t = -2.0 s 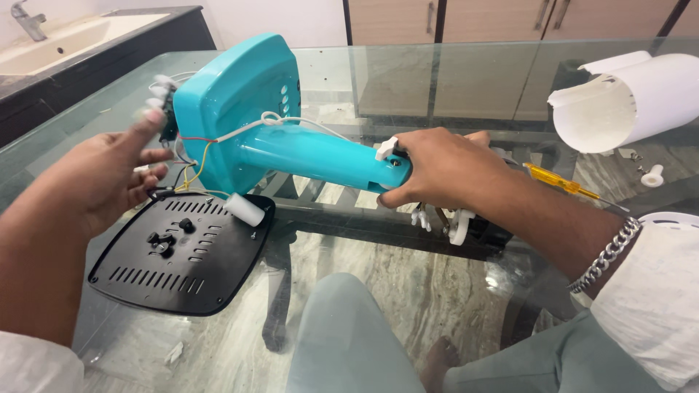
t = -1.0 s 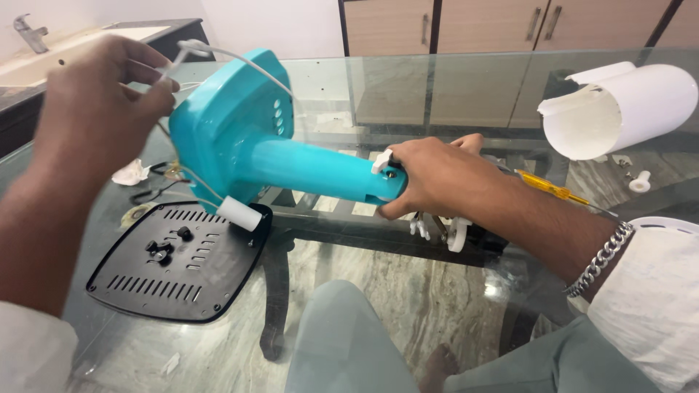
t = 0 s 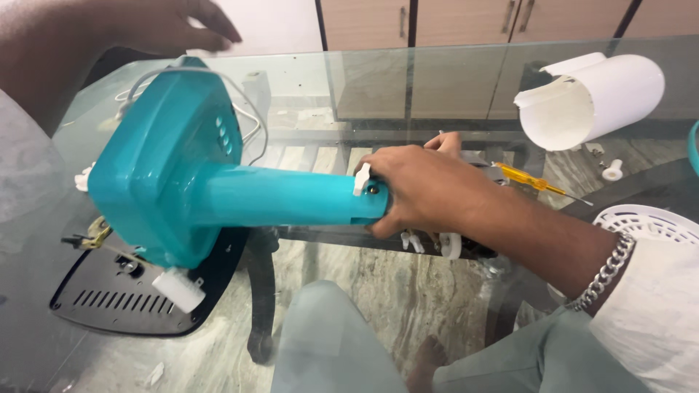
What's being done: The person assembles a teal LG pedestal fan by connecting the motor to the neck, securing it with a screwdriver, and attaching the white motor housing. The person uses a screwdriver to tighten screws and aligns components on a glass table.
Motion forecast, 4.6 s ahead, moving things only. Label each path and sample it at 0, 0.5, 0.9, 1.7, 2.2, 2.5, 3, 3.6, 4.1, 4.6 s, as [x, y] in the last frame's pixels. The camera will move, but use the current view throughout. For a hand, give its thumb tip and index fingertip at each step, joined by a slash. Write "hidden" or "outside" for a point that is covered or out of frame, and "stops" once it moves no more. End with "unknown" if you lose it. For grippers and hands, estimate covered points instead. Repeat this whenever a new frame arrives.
teal fan stand with attached motor: [249, 196] [248, 197] [249, 191] [256, 184] [258, 179] [262, 177] [262, 162] [248, 170] [247, 161] [260, 147]
left hand: [221, 45]/[224, 31] [200, 58]/[204, 81] [144, 49]/[155, 38] [366, 198]/[375, 196] [373, 192]/[362, 179] [365, 176]/[363, 173] [372, 176]/[367, 167] [373, 186]/[360, 165] [378, 189]/[358, 163] [375, 191]/[351, 155]
right hand: [377, 236]/[370, 190] [381, 237]/[369, 190] [378, 233]/[375, 192] [373, 233]/[372, 163] [457, 232]/[477, 179] [455, 202]/[452, 194] [460, 201]/[451, 199] [456, 203]/[480, 165] [456, 222]/[501, 147] [458, 235]/[492, 155]

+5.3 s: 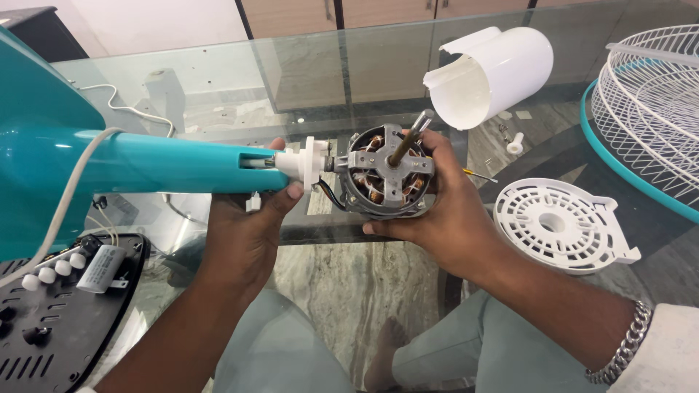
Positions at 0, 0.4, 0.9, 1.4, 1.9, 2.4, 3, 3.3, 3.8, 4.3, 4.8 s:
teal fan stand with attached motor: [131, 164] [135, 163] [135, 162] [134, 161] [152, 147] [156, 115] [147, 131] [155, 136] [169, 144] stops
left hand: [297, 193]/[271, 149] [297, 191]/[274, 156] [297, 190]/[269, 163] [295, 192]/[268, 165] [296, 173]/[268, 146] [287, 152]/[261, 121] [288, 158]/[254, 132] [266, 154]/[266, 134] [208, 140]/[228, 149] [284, 150]/[281, 146] [275, 146]/[283, 154]
right hand: [368, 230]/[406, 134] [366, 230]/[399, 139] [366, 231]/[400, 137] [363, 231]/[399, 136] [379, 227]/[395, 116] [374, 204]/[385, 113] [371, 198]/[390, 121] [374, 193]/[387, 126] [372, 189]/[386, 125] [408, 160]/[432, 76] [536, 244]/[532, 154]

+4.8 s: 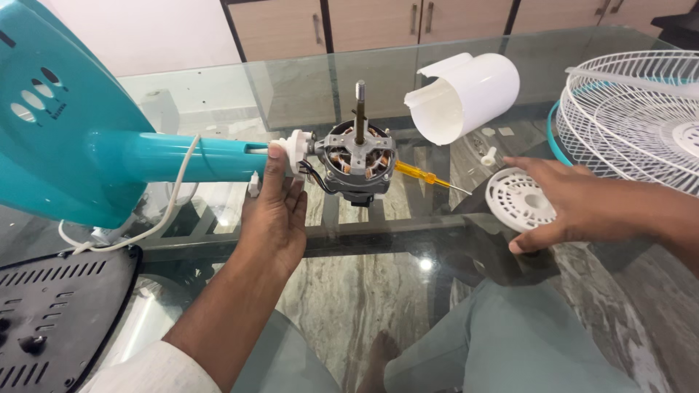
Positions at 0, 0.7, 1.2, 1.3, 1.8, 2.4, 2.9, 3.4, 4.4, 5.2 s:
teal fan stand with attached motor: [175, 157] [174, 154] [175, 157] [175, 157] [172, 156] [172, 157] [176, 158] [176, 157] [153, 155] [89, 131]
white plastic motor housing: [463, 96] [463, 96] [463, 96] [463, 96] [463, 96] [456, 87] [475, 67] [472, 78] [460, 65] [444, 86]
left hand: [275, 153]/[281, 161] [278, 148]/[282, 160] [278, 150]/[285, 161] [278, 151]/[284, 160] [278, 149]/[286, 158] [270, 152]/[279, 157] [275, 155]/[251, 181] [285, 164]/[239, 197] [319, 192]/[311, 128] [268, 114]/[251, 53]
right hand: [520, 242]/[514, 158] [525, 241]/[548, 154] [492, 92]/[544, 50] [470, 96]/[524, 55] [477, 101]/[538, 39] [455, 111]/[504, 42] [519, 64]/[520, 40] [504, 37]/[504, 49] [464, 68]/[496, 14] [447, 111]/[459, 11]

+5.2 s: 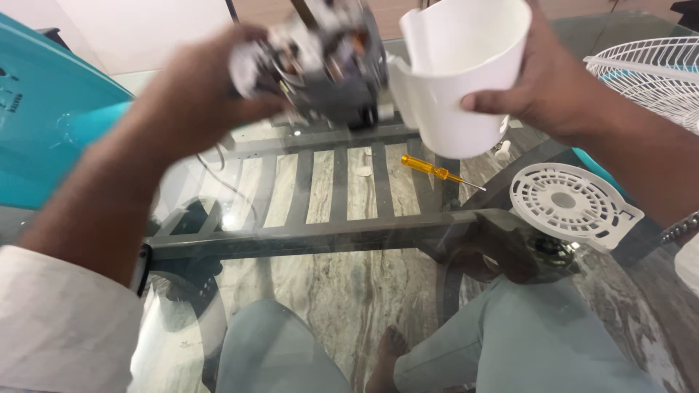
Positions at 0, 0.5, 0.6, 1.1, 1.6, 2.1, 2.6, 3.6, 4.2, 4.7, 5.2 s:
teal fan stand with attached motor: [109, 122] [138, 151] [144, 158] [116, 122] [104, 117] [104, 104] [110, 116] [180, 182] [202, 196] [211, 199] [215, 201]
white plastic motor housing: [462, 79] [409, 106] [395, 114] [370, 163] [369, 185] [369, 185] [369, 185] [369, 185] [369, 185] [369, 185] [405, 167]
left hand: [282, 106]/[266, 46] [238, 66]/[218, 11] [258, 80]/[243, 17] [291, 151]/[294, 83] [288, 158]/[292, 89] [301, 156]/[296, 82] [303, 160]/[317, 77] [293, 197]/[299, 131] [323, 204]/[316, 111] [339, 194]/[334, 137] [342, 194]/[337, 135]
right hand: [463, 105]/[478, 1] [425, 158]/[404, 31] [414, 164]/[390, 36] [390, 199]/[377, 67] [393, 95]/[378, 54] [330, 33]/[333, 47] [351, 28]/[342, 37] [390, 61]/[379, 66] [397, 94]/[385, 93] [421, 102]/[419, 84] [404, 199]/[457, 87]

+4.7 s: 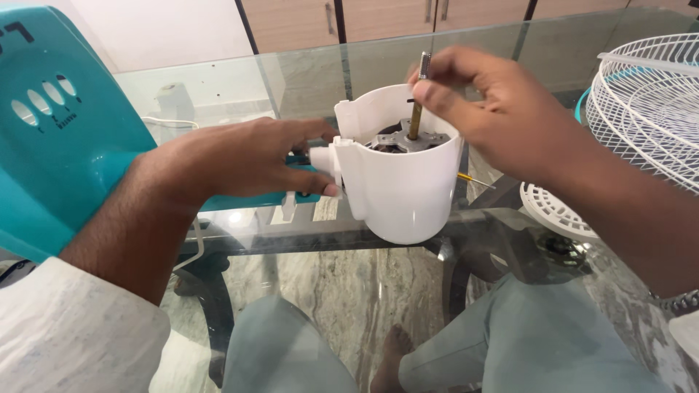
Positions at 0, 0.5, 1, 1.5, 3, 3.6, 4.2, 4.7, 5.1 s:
teal fan stand with attached motor: [213, 201] [216, 203] [216, 206] [200, 201] [184, 218] [159, 184] [149, 179] [159, 185] [158, 186]
white plastic motor housing: [400, 169] [406, 167] [414, 163] [408, 171] [409, 164] [404, 170] stops
left hand: [340, 195]/[335, 138] [343, 195]/[338, 136] [350, 193]/[337, 136] [339, 175]/[325, 126] [275, 236]/[282, 187] [260, 190]/[251, 123] [260, 178]/[251, 110] [267, 185]/[255, 119] [266, 185]/[252, 114]
right hand: [422, 102]/[420, 84] [405, 199]/[457, 87] [415, 191]/[435, 108] [406, 202]/[430, 110] [424, 168]/[426, 109] [409, 180]/[426, 106] [399, 186]/[424, 99] [403, 181]/[434, 95] [398, 192]/[436, 94]

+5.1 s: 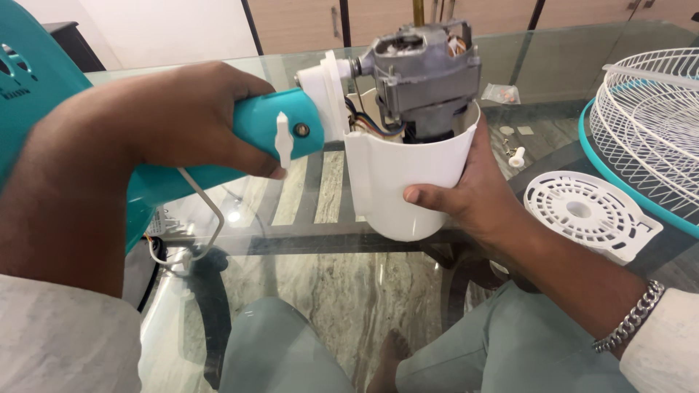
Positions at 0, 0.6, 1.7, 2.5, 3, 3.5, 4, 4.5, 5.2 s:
teal fan stand with attached motor: [164, 180] [171, 184] [151, 187] [187, 209] [190, 211] [189, 199] [183, 199] [166, 203] [178, 210]
white plastic motor housing: [410, 171] [415, 174] [408, 180] [423, 167] [430, 163] [428, 165] [429, 158] [417, 175] [423, 163]
left hand: [272, 183]/[260, 112] [278, 189]/[266, 116] [261, 197]/[269, 135] [275, 220]/[296, 163] [279, 224]/[296, 172] [274, 231]/[278, 164] [270, 228]/[276, 160] [262, 218]/[263, 154] [267, 231]/[266, 171]
right hand: [405, 194]/[445, 99] [410, 191]/[443, 103] [404, 220]/[437, 115] [417, 212]/[426, 126] [437, 188]/[434, 118] [451, 171]/[440, 119] [429, 183]/[447, 111] [430, 192]/[423, 130] [451, 163]/[433, 115]

